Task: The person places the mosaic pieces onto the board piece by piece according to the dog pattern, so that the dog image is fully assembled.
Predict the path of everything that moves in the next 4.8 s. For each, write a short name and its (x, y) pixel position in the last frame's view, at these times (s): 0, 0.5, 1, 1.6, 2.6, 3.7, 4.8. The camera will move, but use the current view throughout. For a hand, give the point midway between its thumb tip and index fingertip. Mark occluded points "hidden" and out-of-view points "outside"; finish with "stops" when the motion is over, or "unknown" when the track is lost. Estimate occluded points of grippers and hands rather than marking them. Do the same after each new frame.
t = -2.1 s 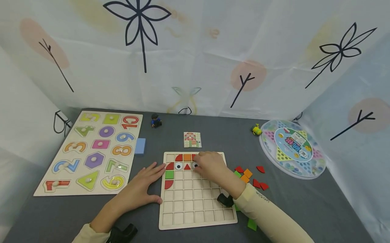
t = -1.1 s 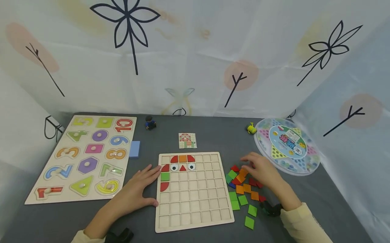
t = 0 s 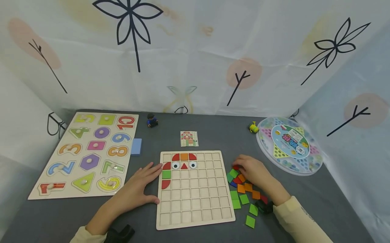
red quarter-circle tile: (236, 167) (236, 164) (235, 164) (229, 158) (175, 176) stops
red quarter-circle tile: (258, 167) (258, 167) (258, 167) (258, 167) (258, 167) (259, 167) (181, 181)
right hand: (232, 168) (232, 163) (231, 165) (223, 162) (173, 178) (255, 169) (175, 183)

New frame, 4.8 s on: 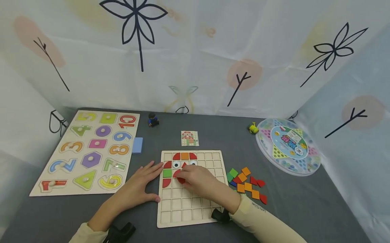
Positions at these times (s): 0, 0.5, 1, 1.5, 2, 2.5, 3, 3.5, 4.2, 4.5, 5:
red quarter-circle tile: (254, 181) (254, 181) (254, 181) (254, 181) (254, 181) (253, 178) (248, 172) (197, 171) (193, 173) stops
right hand: (176, 182) (171, 185) (177, 179) (241, 170) (250, 180) (248, 180) (240, 175) (193, 172) (192, 172) (232, 175) (254, 187)

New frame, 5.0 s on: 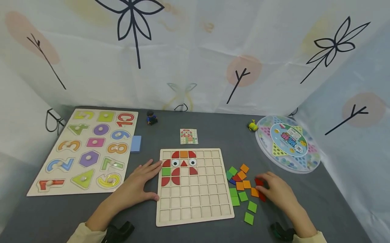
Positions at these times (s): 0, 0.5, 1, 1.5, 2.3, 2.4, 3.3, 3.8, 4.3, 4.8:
red quarter-circle tile: (259, 182) (259, 181) (259, 182) (259, 181) (256, 180) (255, 179) (254, 176) (251, 175) (198, 179) (192, 180)
right hand: (253, 185) (253, 184) (254, 184) (255, 185) (252, 183) (251, 182) (250, 178) (243, 178) (192, 180) (187, 182)

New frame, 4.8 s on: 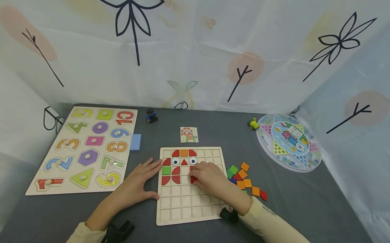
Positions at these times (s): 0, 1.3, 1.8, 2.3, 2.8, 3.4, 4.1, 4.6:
orange square tile: (245, 167) (244, 164) (198, 174) (185, 179) stops
green square tile: (233, 169) (233, 169) (233, 169) (233, 169) (234, 169) (234, 168) (201, 180) (186, 190)
right hand: (187, 181) (240, 166) (196, 175) (182, 181) (214, 170) (231, 170) (198, 181) (182, 193)

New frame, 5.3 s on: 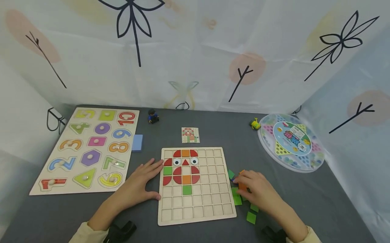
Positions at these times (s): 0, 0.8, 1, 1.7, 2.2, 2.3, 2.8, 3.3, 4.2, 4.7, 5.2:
green square tile: (244, 198) (245, 197) (222, 193) (186, 201) stops
green square tile: (254, 207) (254, 207) (254, 207) (254, 207) (254, 207) (254, 207) (254, 206) (236, 202) (187, 215) stops
right hand: (231, 189) (240, 199) (217, 197) (180, 206) (204, 198) (222, 197) (248, 211) (230, 205) (181, 219) (234, 187) (244, 188)

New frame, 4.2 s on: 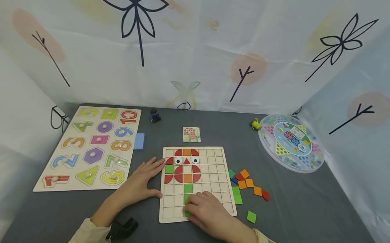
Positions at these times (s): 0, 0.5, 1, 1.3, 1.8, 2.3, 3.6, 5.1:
orange square tile: (249, 183) (249, 183) (249, 183) (249, 184) (203, 188) (197, 189) stops
orange square tile: (245, 173) (245, 173) (245, 173) (245, 173) (245, 173) (245, 173) (238, 173) (198, 198)
right hand: (182, 217) (235, 186) (245, 187) (244, 186) (198, 190) (191, 190) (232, 176) (237, 188)

